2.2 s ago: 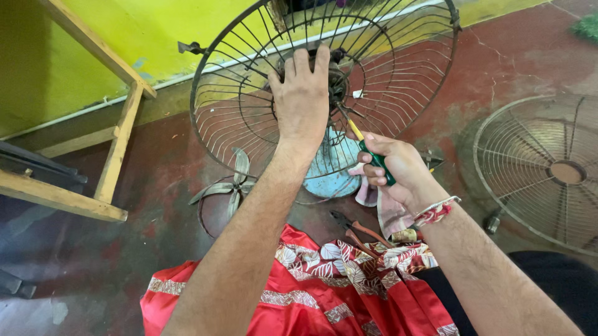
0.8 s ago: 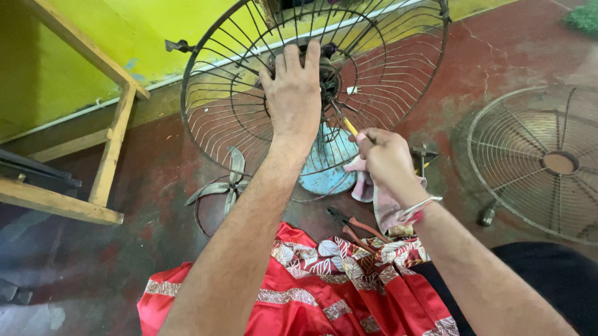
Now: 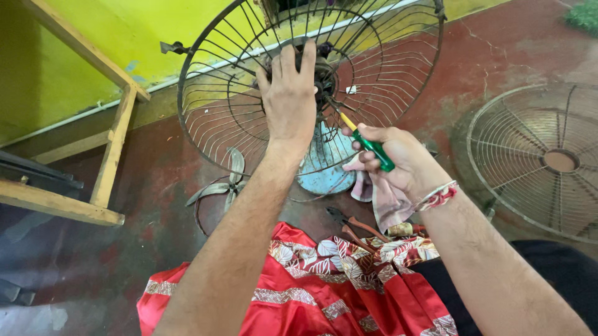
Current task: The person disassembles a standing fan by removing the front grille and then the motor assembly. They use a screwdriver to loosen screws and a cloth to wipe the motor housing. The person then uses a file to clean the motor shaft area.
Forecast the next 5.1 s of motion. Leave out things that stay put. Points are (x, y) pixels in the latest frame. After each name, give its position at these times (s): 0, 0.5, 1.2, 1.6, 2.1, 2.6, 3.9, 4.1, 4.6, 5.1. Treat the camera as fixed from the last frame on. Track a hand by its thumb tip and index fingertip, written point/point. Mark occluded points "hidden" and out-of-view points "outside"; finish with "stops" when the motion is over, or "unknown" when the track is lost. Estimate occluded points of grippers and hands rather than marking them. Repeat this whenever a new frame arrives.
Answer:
green and yellow screwdriver: (360, 136) (350, 128) (348, 125) (355, 132) stops
left hand: (312, 84)/(309, 40) (296, 79)/(308, 41) stops
right hand: (360, 126)/(344, 132) (352, 146)/(358, 132) (352, 142)/(356, 132) (356, 130)/(348, 125) (351, 135)/(349, 139) (351, 138)/(360, 130) (350, 143)/(359, 137) (351, 135)/(355, 132) (352, 141)/(352, 127) (350, 140)/(367, 139)

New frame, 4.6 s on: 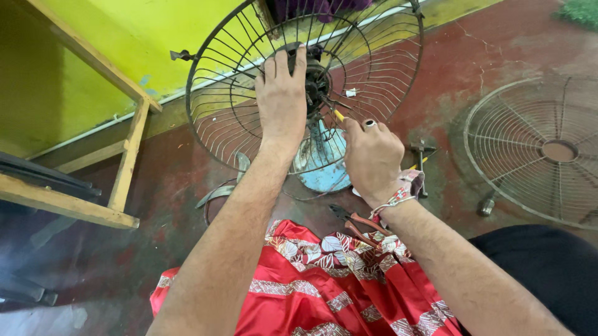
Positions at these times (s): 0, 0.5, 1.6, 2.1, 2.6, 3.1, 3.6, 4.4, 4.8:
left hand: (294, 83)/(299, 46) (294, 83)/(299, 46) (295, 88)/(297, 44) (295, 87)/(294, 48) (294, 88)/(295, 48) (295, 90)/(294, 50) (295, 90)/(295, 49) (296, 94)/(297, 48) (299, 118)/(297, 103)
right hand: (347, 136)/(347, 122) (346, 135)/(362, 134) (338, 137)/(351, 134) (356, 121)/(366, 129) (353, 122)/(364, 130) (352, 121)/(364, 129) (350, 123)/(362, 132) (344, 128)/(365, 131) (342, 134)/(353, 122)

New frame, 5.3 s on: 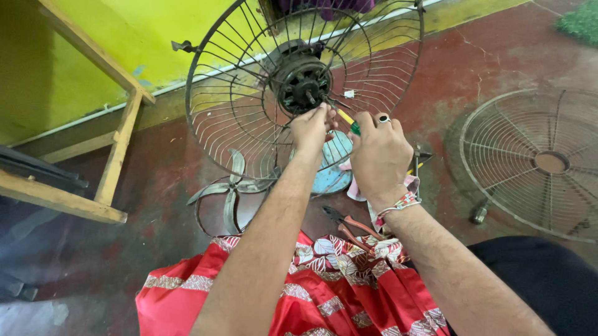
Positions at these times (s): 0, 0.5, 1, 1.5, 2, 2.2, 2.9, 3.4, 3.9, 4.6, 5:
green and yellow screwdriver: (353, 124) (356, 118) (358, 119) (358, 124) (391, 129) (419, 129) (447, 182) (445, 188) (443, 188) (432, 177) (429, 182)
fan with rear wire grille and blue base: (302, 82) (302, 82) (302, 82) (302, 82) (302, 82) (302, 82) (302, 82) (302, 82) (302, 82) (303, 90) (300, 96)
left hand: (324, 105)/(333, 111) (317, 103)/(326, 108) (317, 104)/(326, 106) (325, 99)/(329, 105) (338, 118)/(345, 120) (369, 145)/(370, 146) (430, 185)/(427, 182) (430, 196)/(426, 191) (361, 149)/(357, 143) (298, 133)/(284, 121) (290, 127)/(278, 119)
right hand: (349, 134)/(359, 122) (350, 128)/(360, 116) (358, 128)/(361, 117) (351, 134)/(365, 124) (384, 137)/(400, 129) (417, 140)/(433, 129) (447, 189)/(460, 182) (444, 199)/(455, 190) (443, 191)/(449, 178) (433, 181)/(439, 178) (421, 186)/(433, 181)

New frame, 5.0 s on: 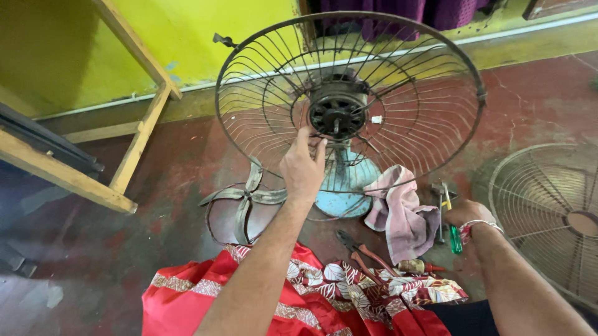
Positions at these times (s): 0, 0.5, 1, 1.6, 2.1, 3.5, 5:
green and yellow screwdriver: (450, 215) (446, 230) (368, 223) (351, 221) (345, 223) (347, 228) (332, 232)
fan with rear wire grille and blue base: (337, 110) (337, 110) (334, 109) (332, 111) (326, 147) stops
left hand: (324, 140)/(314, 131) (315, 141)/(301, 124) (314, 149)/(303, 135) (309, 159)/(300, 145) (318, 211)/(313, 201) (332, 239)/(333, 221) (328, 224)/(329, 204)
right hand: (442, 218)/(455, 215) (442, 224)/(449, 220) (366, 224)/(371, 215) (355, 228)/(356, 221) (353, 236)/(351, 226) (361, 240)/(362, 227) (378, 213)/(381, 208)

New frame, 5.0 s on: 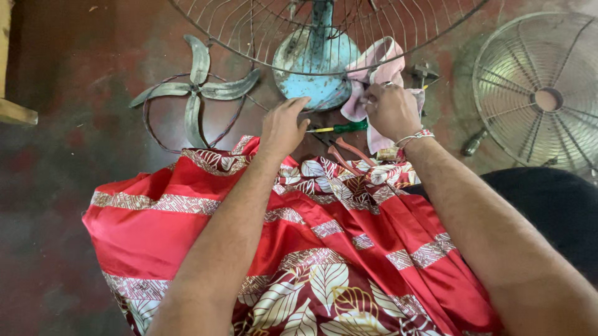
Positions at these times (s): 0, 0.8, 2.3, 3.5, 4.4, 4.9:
fan with rear wire grille and blue base: (323, 5) (323, 5) (323, 5) (323, 5) (323, 5) outside
thin flat metal file with teal end: hidden hidden hidden (388, 127) (351, 53) (354, 50)
pink cloth: (376, 79) (376, 79) (376, 79) (378, 77) (392, 71) (392, 71)
left hand: (307, 122)/(308, 97) (307, 128)/(305, 102) (366, 136)/(371, 129) (368, 122)/(366, 108) (313, 23)/(308, 5) outside/(311, 5)
right hand: (366, 104)/(368, 99) (385, 96)/(385, 88) (428, 106)/(428, 101) (388, 116)/(382, 109) (362, 82)/(358, 95) (364, 76)/(356, 87)

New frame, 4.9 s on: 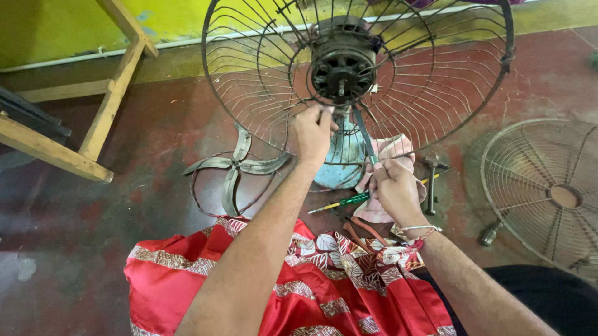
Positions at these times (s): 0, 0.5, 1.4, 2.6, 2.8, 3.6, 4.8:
thin flat metal file with teal end: (367, 145) (366, 142) (354, 139) (354, 134) (353, 132) (359, 134) (356, 142)
left hand: (332, 106)/(332, 112) (332, 110)/(332, 114) (334, 114)/(335, 116) (333, 117)/(334, 117) (332, 118)/(333, 117) (306, 109)/(307, 112) (317, 116)/(317, 118)
right hand: (376, 166)/(368, 173) (381, 167)/(375, 171) (357, 161)/(363, 162) (352, 137)/(359, 140) (353, 137)/(359, 138) (364, 154)/(373, 152) (365, 161)/(371, 159)

